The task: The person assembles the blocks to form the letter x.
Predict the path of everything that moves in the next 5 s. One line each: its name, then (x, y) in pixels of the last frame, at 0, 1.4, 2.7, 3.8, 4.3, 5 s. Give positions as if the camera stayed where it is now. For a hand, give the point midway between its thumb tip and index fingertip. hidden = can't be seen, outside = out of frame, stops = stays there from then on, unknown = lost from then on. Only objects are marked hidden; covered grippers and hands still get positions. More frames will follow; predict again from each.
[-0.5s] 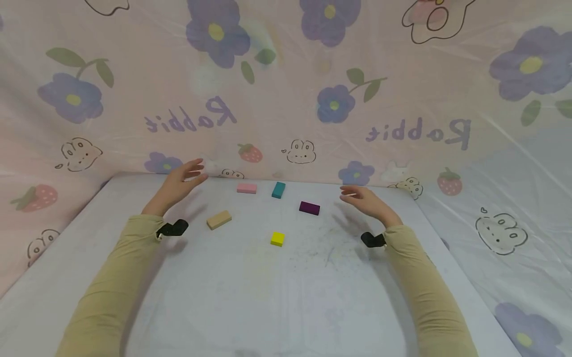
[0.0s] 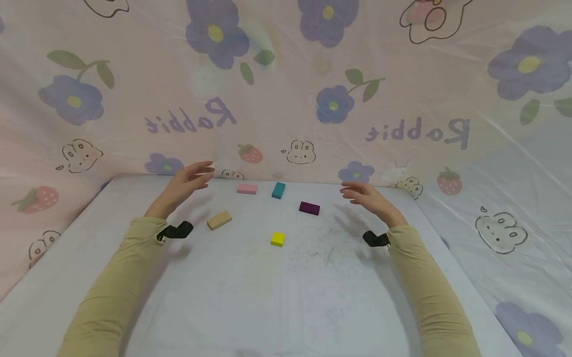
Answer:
left hand: (213, 169) (263, 207) (282, 236) (277, 232) stops
right hand: (347, 189) (333, 197) (321, 201) (319, 202) (315, 206) (315, 210)

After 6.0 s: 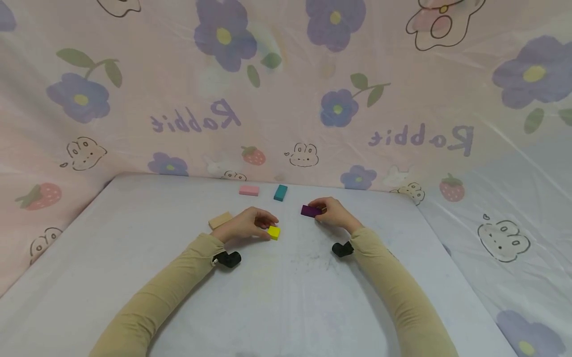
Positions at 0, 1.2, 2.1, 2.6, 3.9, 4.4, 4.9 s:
purple rectangular block: (311, 211) (308, 213) (302, 224) (298, 229) (291, 237) stops
right hand: (316, 212) (312, 215) (306, 226) (301, 231) (295, 239) stops

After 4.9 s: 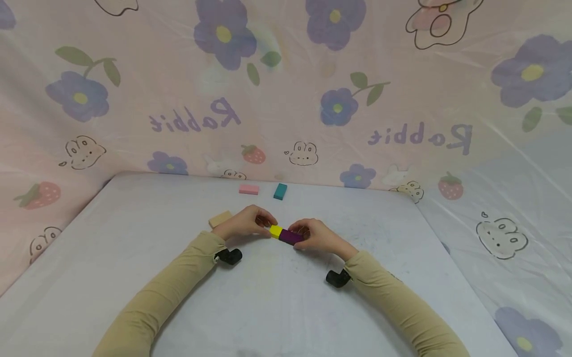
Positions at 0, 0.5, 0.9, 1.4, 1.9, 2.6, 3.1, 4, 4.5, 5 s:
left hand: (276, 231) (276, 230) (276, 228) (276, 226) (275, 227) (276, 227) (275, 227) (276, 227) (273, 225) (258, 212)
right hand: (293, 240) (292, 242) (292, 243) (292, 242) (291, 229) (284, 227) stops

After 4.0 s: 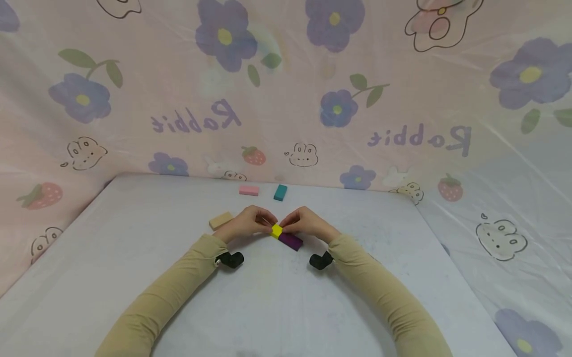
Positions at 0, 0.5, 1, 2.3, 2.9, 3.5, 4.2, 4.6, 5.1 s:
tan wooden block: (221, 219) (221, 219) (221, 219) (221, 219) (222, 221) (222, 219) (222, 220) (225, 222) (235, 226)
left hand: (276, 228) (273, 226) (258, 213) (222, 217) (223, 221) (224, 222) (224, 223) (227, 224) (237, 227)

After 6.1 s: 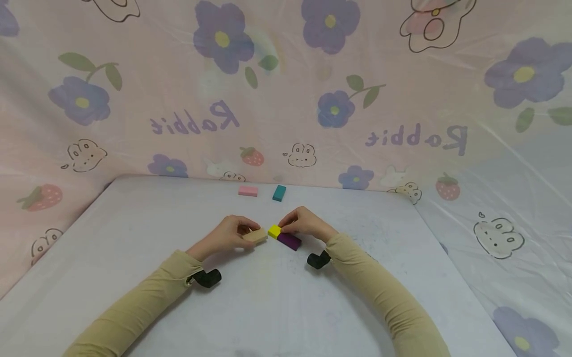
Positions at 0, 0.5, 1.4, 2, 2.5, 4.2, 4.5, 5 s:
left hand: (259, 239) (266, 243) (268, 246) (270, 246) (266, 247) (266, 245) (266, 234) (271, 229)

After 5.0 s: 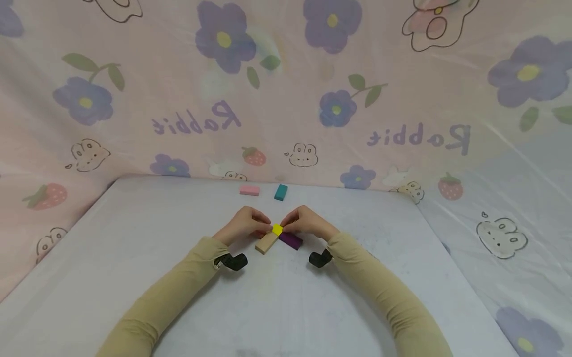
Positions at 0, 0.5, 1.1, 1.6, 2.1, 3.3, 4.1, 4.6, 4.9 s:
right hand: (284, 229) (284, 229) (284, 228) (284, 229) (284, 229) (290, 196) (286, 192) stops

